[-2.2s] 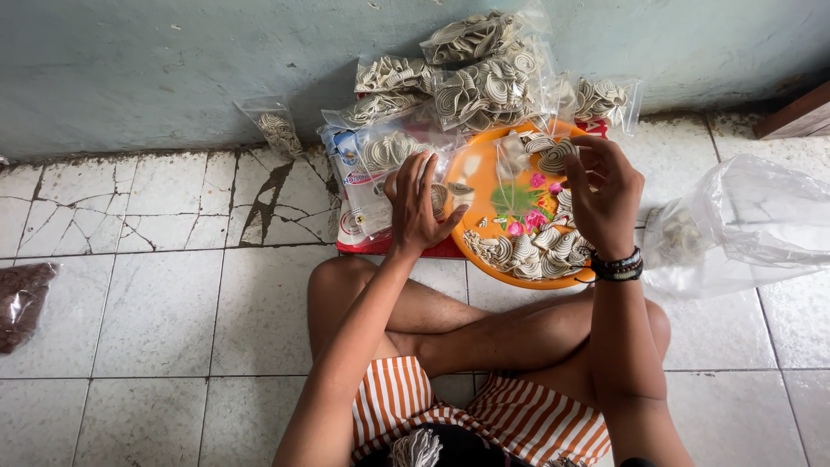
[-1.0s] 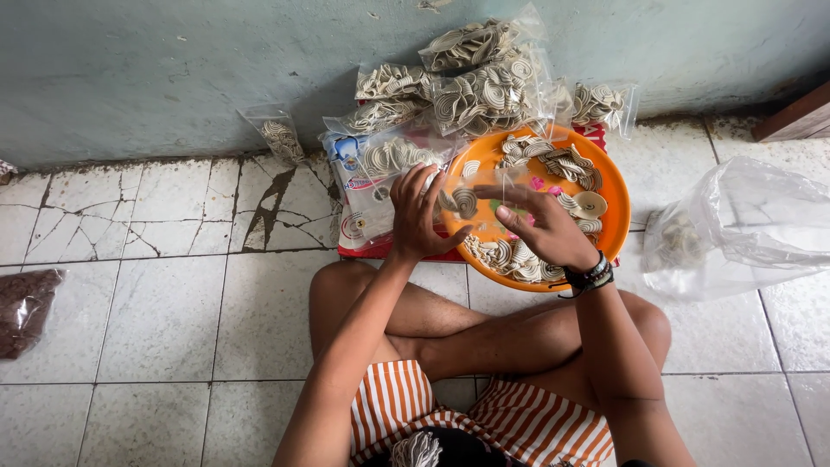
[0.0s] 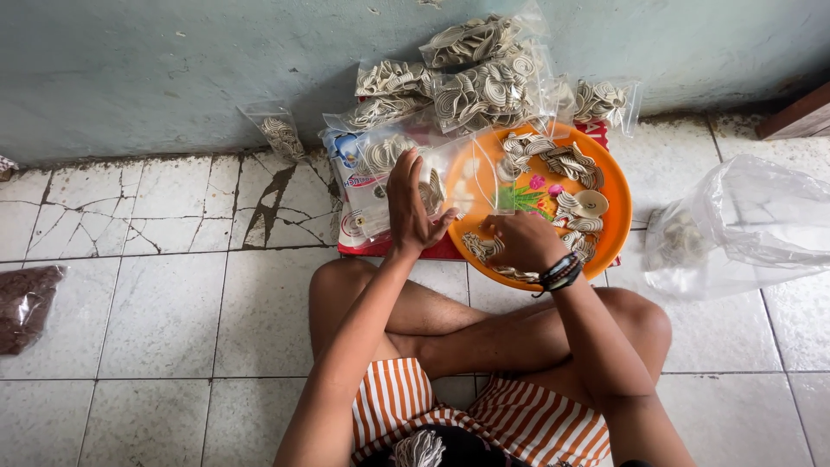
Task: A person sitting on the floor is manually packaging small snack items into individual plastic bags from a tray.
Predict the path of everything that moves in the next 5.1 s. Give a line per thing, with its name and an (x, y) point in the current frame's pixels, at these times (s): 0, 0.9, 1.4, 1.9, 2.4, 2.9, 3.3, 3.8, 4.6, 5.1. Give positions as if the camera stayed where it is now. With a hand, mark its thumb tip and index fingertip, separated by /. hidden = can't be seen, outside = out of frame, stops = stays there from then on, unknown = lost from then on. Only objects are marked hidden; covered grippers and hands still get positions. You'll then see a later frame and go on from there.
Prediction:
clear plastic bag being filled with spiral crackers: (451, 184) (459, 181) (469, 182) (468, 183) (468, 183) (458, 187) (458, 185) (459, 183) (461, 182) (466, 183)
small stack of spiral crackers: hidden hidden hidden hidden hidden hidden hidden hidden (494, 229) (558, 166)
right hand: (485, 263)/(490, 231) (495, 228)/(496, 219) (555, 161)/(563, 150) (533, 164)/(543, 152) (551, 173)/(540, 153) (479, 252)/(492, 213) (475, 251)/(472, 231) (473, 247)/(464, 234) (484, 238)/(490, 232) (552, 175)/(564, 164)

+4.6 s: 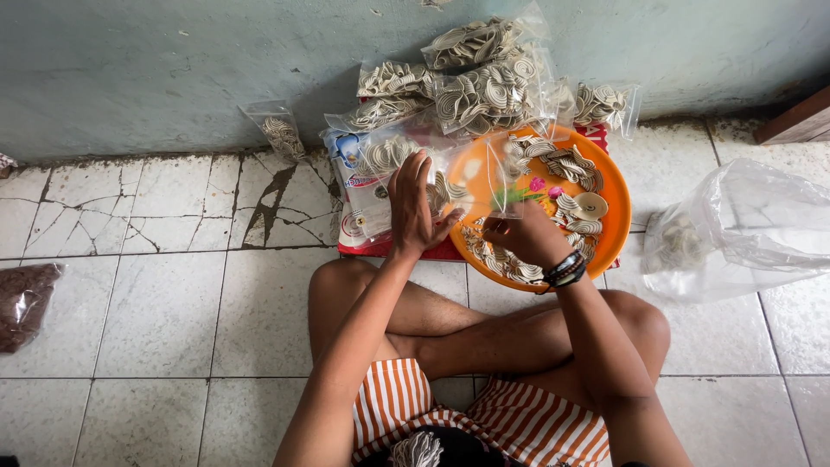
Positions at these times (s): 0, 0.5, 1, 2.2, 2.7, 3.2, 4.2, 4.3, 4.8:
small stack of spiral crackers: (494, 230) (559, 167) (532, 158) hidden hidden hidden hidden hidden hidden
right hand: (484, 238)/(490, 232) (553, 176)/(564, 165) (532, 163)/(539, 158) (513, 175)/(521, 167) (515, 177)/(522, 169) (522, 178)/(532, 169) (476, 251)/(471, 234) (476, 249)/(469, 241) (477, 243)/(473, 240)

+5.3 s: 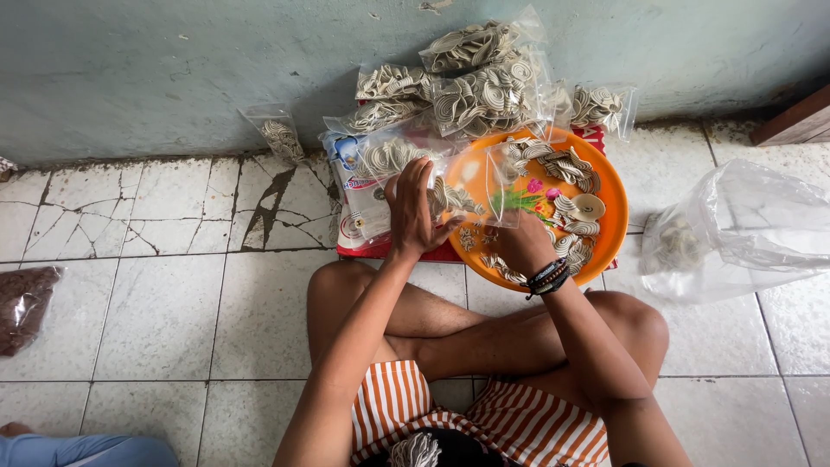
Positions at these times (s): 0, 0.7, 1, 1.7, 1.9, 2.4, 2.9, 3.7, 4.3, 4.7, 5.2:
right hand: (486, 250)/(490, 237) (525, 204)/(525, 197) (538, 167)/(546, 159) (550, 163)/(549, 157) (575, 191)/(590, 169) (537, 215)/(545, 195) (556, 199)/(555, 190) (498, 235)/(505, 206) (464, 252)/(462, 234) (471, 243)/(470, 233) (471, 254)/(472, 243)

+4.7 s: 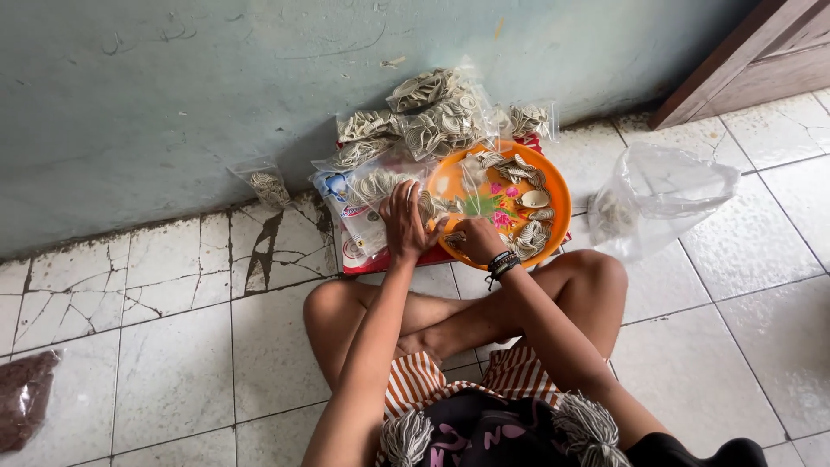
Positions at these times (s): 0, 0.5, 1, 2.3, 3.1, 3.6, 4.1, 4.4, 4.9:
left hand: (450, 217)/(419, 181) (453, 219)/(423, 180) (455, 216)/(427, 177) (458, 220)/(430, 179) (459, 219)/(430, 179) (459, 218)/(429, 180) (464, 226)/(435, 181) (466, 232)/(440, 183) (456, 223)/(413, 176)
right hand: (456, 241)/(453, 233) (459, 248)/(459, 239) (457, 242)/(457, 233) (491, 186)/(501, 178) (495, 205)/(494, 196) (480, 216)/(495, 196) (455, 228)/(458, 206) (458, 217)/(465, 198) (509, 201)/(495, 201)

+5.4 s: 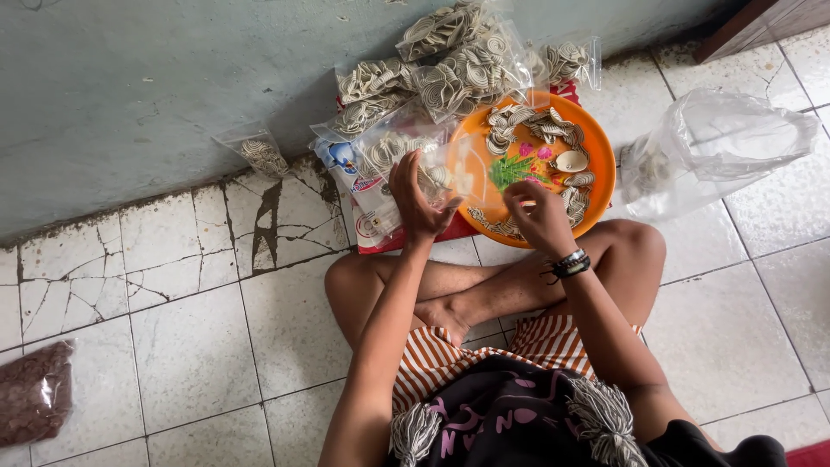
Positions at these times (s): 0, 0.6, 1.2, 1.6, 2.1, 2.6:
right hand: (508, 200)/(509, 192) (468, 195)/(461, 179) (511, 183)/(512, 174) (491, 194)/(488, 171) (458, 261)/(448, 220) (465, 244)/(444, 226)

